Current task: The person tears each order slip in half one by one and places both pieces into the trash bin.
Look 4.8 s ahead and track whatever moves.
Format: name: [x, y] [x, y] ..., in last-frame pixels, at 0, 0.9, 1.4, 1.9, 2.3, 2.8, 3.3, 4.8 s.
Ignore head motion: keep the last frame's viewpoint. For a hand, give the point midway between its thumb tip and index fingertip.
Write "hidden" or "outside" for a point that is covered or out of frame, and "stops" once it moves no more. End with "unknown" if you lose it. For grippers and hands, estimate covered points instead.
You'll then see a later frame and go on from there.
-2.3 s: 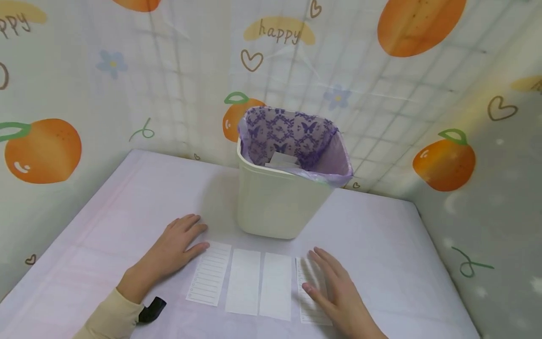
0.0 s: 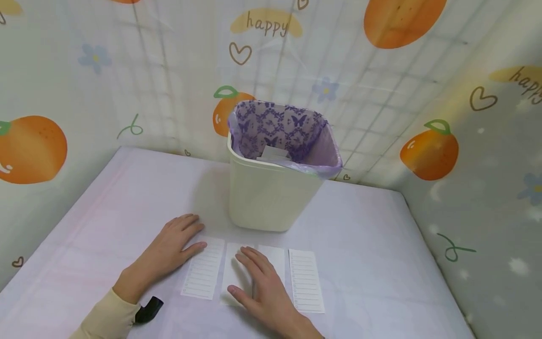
white lined order slip: [203, 269] [203, 269] [203, 269] [203, 270] [204, 261] [214, 248] [225, 250] [236, 281]
left hand: [224, 232] [228, 240] [227, 244] [225, 240] [220, 232] [219, 227] [227, 232] [247, 259]
right hand: [252, 266] [253, 269] [256, 265] [256, 266] [255, 266] [257, 266] [263, 261] [271, 265]

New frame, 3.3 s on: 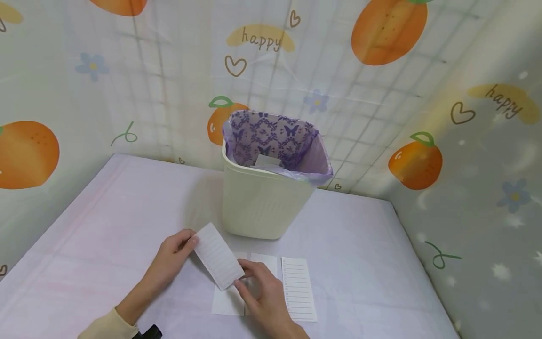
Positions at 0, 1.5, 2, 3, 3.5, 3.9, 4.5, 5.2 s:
white lined order slip: [218, 256] [228, 287] [229, 293] [230, 298] [229, 301] stops
left hand: [220, 238] [239, 265] [244, 274] [248, 279] [248, 281] stops
right hand: [255, 267] [263, 271] [259, 275] [258, 278] stops

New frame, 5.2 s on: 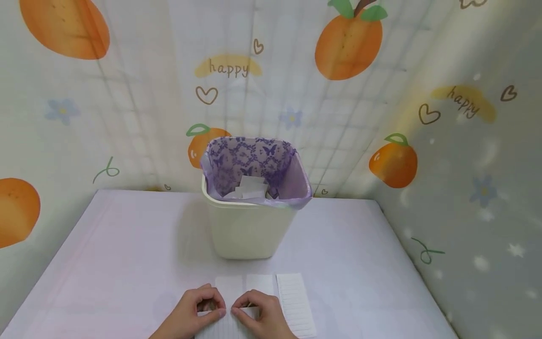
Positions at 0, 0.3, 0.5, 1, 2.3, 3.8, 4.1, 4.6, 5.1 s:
white lined order slip: [227, 327] [227, 326] [225, 325] [227, 325] [230, 326] [242, 310] [243, 300] [246, 287] [252, 279]
left hand: [243, 304] [243, 303] [243, 302] [243, 303] [248, 301] [262, 285] [262, 278] [265, 266] [271, 259]
right hand: [252, 301] [252, 303] [252, 302] [253, 301] [254, 301] [266, 286] [265, 278] [269, 267] [277, 261]

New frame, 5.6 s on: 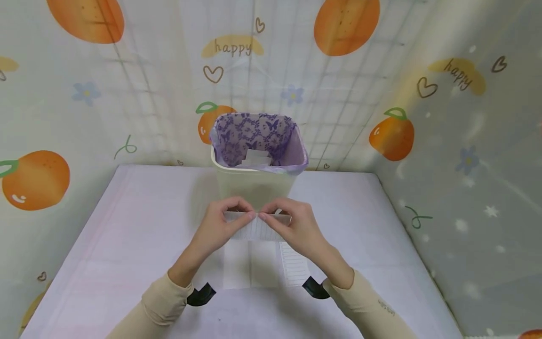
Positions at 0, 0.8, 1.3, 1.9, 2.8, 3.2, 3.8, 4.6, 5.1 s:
white lined order slip: [257, 227] [258, 208] [259, 194] [260, 172] [260, 138] [262, 131] [264, 131] [253, 134] [255, 136]
left hand: [273, 212] [274, 193] [274, 179] [275, 157] [276, 124] [279, 118] [281, 118] [282, 129] [283, 130]
right hand: [278, 214] [281, 195] [282, 181] [282, 160] [285, 126] [288, 119] [290, 118] [294, 108] [301, 102]

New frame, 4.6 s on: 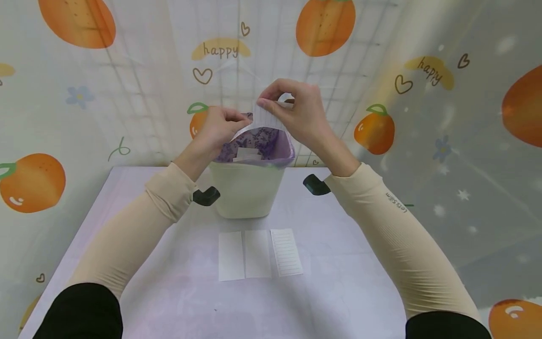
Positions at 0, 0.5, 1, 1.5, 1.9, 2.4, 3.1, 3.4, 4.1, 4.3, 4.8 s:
white lined order slip: [241, 131] [244, 133] [243, 143] [237, 133] hidden hidden hidden hidden hidden hidden hidden
half of a white lined order slip: [268, 116] [271, 112] [271, 118] [269, 129] hidden hidden hidden hidden hidden hidden hidden
left hand: [268, 125] [270, 126] [269, 125] [262, 119] [256, 115] [263, 119] [254, 137] [252, 141] [247, 153] [247, 157] [244, 165]
right hand: [277, 104] [283, 99] [282, 101] [281, 114] [285, 112] [287, 120] [291, 141] [293, 151] [291, 162] [293, 165] [292, 175]

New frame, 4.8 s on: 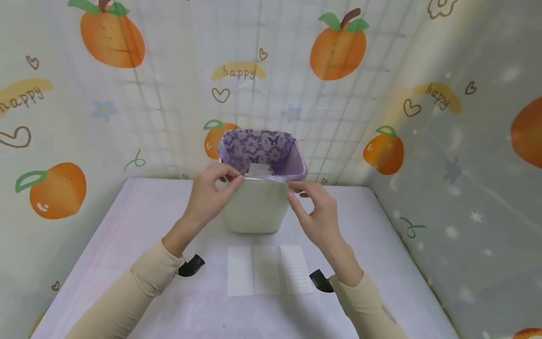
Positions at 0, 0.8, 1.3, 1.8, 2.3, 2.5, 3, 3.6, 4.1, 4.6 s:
left hand: [260, 178] [256, 196] [255, 204] [252, 208] [251, 214] [250, 216] [251, 220] [248, 228] [249, 236] [255, 244]
right hand: [306, 189] [302, 205] [299, 215] [296, 220] [298, 225] [298, 227] [293, 232] [289, 237] [291, 242] [292, 243]

